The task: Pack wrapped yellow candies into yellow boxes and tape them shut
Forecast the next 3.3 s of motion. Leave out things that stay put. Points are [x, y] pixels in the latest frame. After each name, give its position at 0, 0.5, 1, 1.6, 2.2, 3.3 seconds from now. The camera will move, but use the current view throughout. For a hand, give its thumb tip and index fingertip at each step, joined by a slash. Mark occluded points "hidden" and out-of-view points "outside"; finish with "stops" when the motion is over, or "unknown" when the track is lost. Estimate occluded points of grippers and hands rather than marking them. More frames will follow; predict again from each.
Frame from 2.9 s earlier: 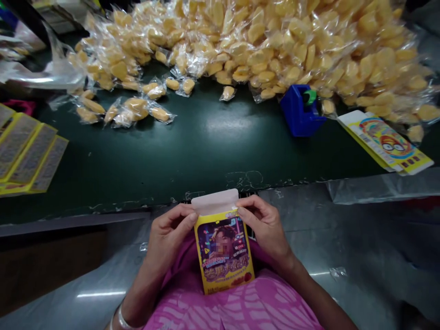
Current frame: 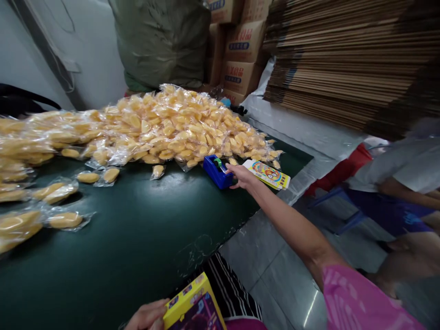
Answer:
piece of clear tape: hidden [230, 178] [214, 212] [161, 291] [166, 309] outside
right hand: [225, 163]/[225, 170] [229, 174]/[228, 176] [216, 215]/[217, 214] outside/[161, 295] [179, 297]/[172, 304] outside

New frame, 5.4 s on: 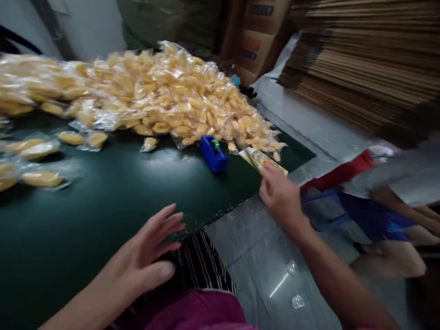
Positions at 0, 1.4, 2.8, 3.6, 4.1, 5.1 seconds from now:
yellow printed candy box: [265, 162] [130, 271] outside outside outside hidden
right hand: [262, 179]/[256, 171] [113, 250]/[112, 236] [155, 258]/[157, 253] [163, 263]/[166, 261] [176, 273]/[169, 273] [223, 144]/[226, 152]

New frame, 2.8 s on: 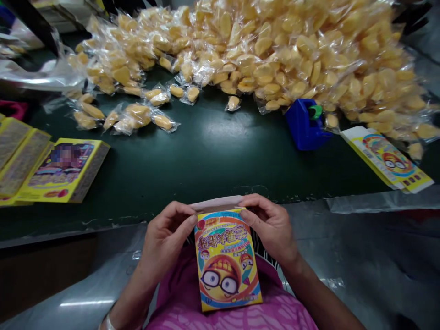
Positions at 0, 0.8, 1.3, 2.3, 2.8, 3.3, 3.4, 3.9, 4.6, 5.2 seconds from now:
yellow printed candy box: [226, 258] [234, 275] [237, 273] hidden hidden hidden [232, 251] [232, 271] [230, 271] [227, 273]
piece of clear tape: hidden hidden hidden hidden [328, 129] [318, 146] [272, 167] [224, 196] [224, 214] [221, 216]
left hand: [200, 213]/[196, 214] [220, 214]/[215, 222] [214, 231]/[214, 210] unknown
right hand: [239, 209]/[239, 206] [247, 218]/[249, 217] [257, 232]/[254, 229] [337, 109]/[333, 122] [332, 125]/[328, 135] [307, 146]/[303, 151] [277, 183]/[272, 172] [232, 248]/[220, 200] [238, 225]/[223, 216] [222, 237]/[219, 222]

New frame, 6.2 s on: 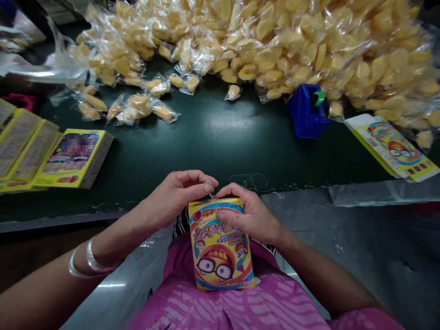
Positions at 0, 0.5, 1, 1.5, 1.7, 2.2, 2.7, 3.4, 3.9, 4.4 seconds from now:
yellow printed candy box: [221, 244] [220, 242] [219, 240] [217, 243] [216, 242] [216, 245] [215, 244] [199, 253] [222, 266] [209, 186]
piece of clear tape: [212, 195] [211, 186] [210, 187] [214, 177] [209, 173] [212, 196] [212, 195] [200, 226] hidden hidden
left hand: [219, 185]/[213, 189] [212, 177]/[205, 183] [213, 178]/[209, 181] [215, 171]/[214, 178] [208, 164]/[206, 171] [215, 194]/[211, 204] [213, 193]/[210, 202] [208, 223]/[203, 214] [217, 239]/[213, 214] [203, 143]/[207, 140]
right hand: [216, 214]/[217, 202] [215, 203]/[217, 187] [216, 194]/[213, 200] [213, 200]/[211, 193] [213, 206]/[215, 177] [220, 191]/[212, 200] [209, 212]/[214, 202] [200, 249]/[198, 225] [223, 231]/[216, 220] [233, 197]/[216, 158]

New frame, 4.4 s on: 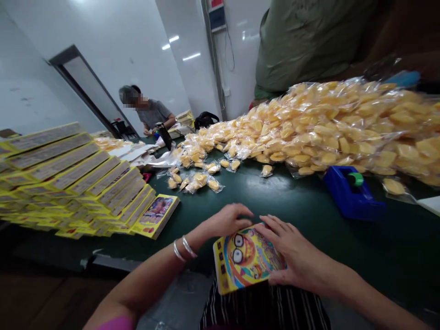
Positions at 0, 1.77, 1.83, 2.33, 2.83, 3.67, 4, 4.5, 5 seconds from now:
yellow printed candy box: [249, 258] hidden [256, 219] [272, 228] [274, 224] [277, 230] [275, 232] [272, 237] [269, 241]
handful of wrapped yellow candies: [204, 182] [204, 182] [204, 182] [204, 182] [194, 181] [242, 223] [228, 233] [233, 235] [237, 237]
left hand: [244, 212]/[248, 208] [255, 236]/[261, 214] [255, 235]/[263, 213] [237, 204]/[239, 193] [203, 173]/[200, 170] [249, 220]/[259, 211] [232, 236]/[234, 229] unknown

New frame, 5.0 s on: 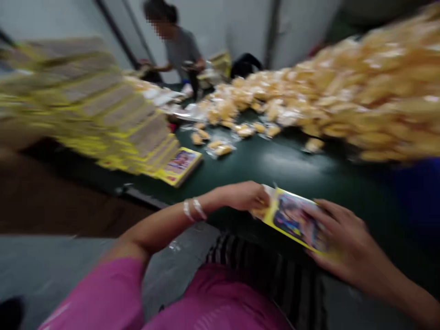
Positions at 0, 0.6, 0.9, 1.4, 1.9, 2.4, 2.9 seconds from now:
yellow printed candy box: [297, 221] [307, 222] [314, 222] [315, 208] [289, 240] [276, 292] [272, 295]
handful of wrapped yellow candies: [260, 207] [295, 198] hidden hidden hidden hidden hidden
left hand: [266, 210]/[267, 218] [277, 194]/[273, 186] [294, 204]/[294, 186] [285, 186]/[274, 164] [277, 215]/[259, 185] [262, 246]/[265, 235] [257, 244]/[257, 241]
right hand: [315, 243]/[307, 211] [319, 248]/[313, 211] [325, 248]/[320, 212] [315, 235]/[332, 205] [310, 223]/[317, 200] [311, 273]/[299, 261] [304, 275]/[305, 265]

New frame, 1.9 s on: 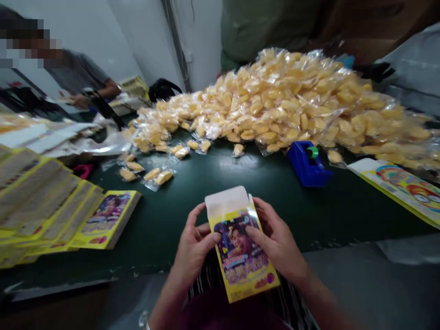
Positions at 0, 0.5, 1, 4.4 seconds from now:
yellow printed candy box: [242, 249] [247, 312] [241, 323] hidden
left hand: [224, 232]/[207, 206] [224, 270]/[224, 255] [217, 272]/[217, 269] unknown
right hand: [250, 226]/[251, 201] [265, 269]/[256, 263] [260, 276]/[258, 267] [340, 165]/[338, 169]

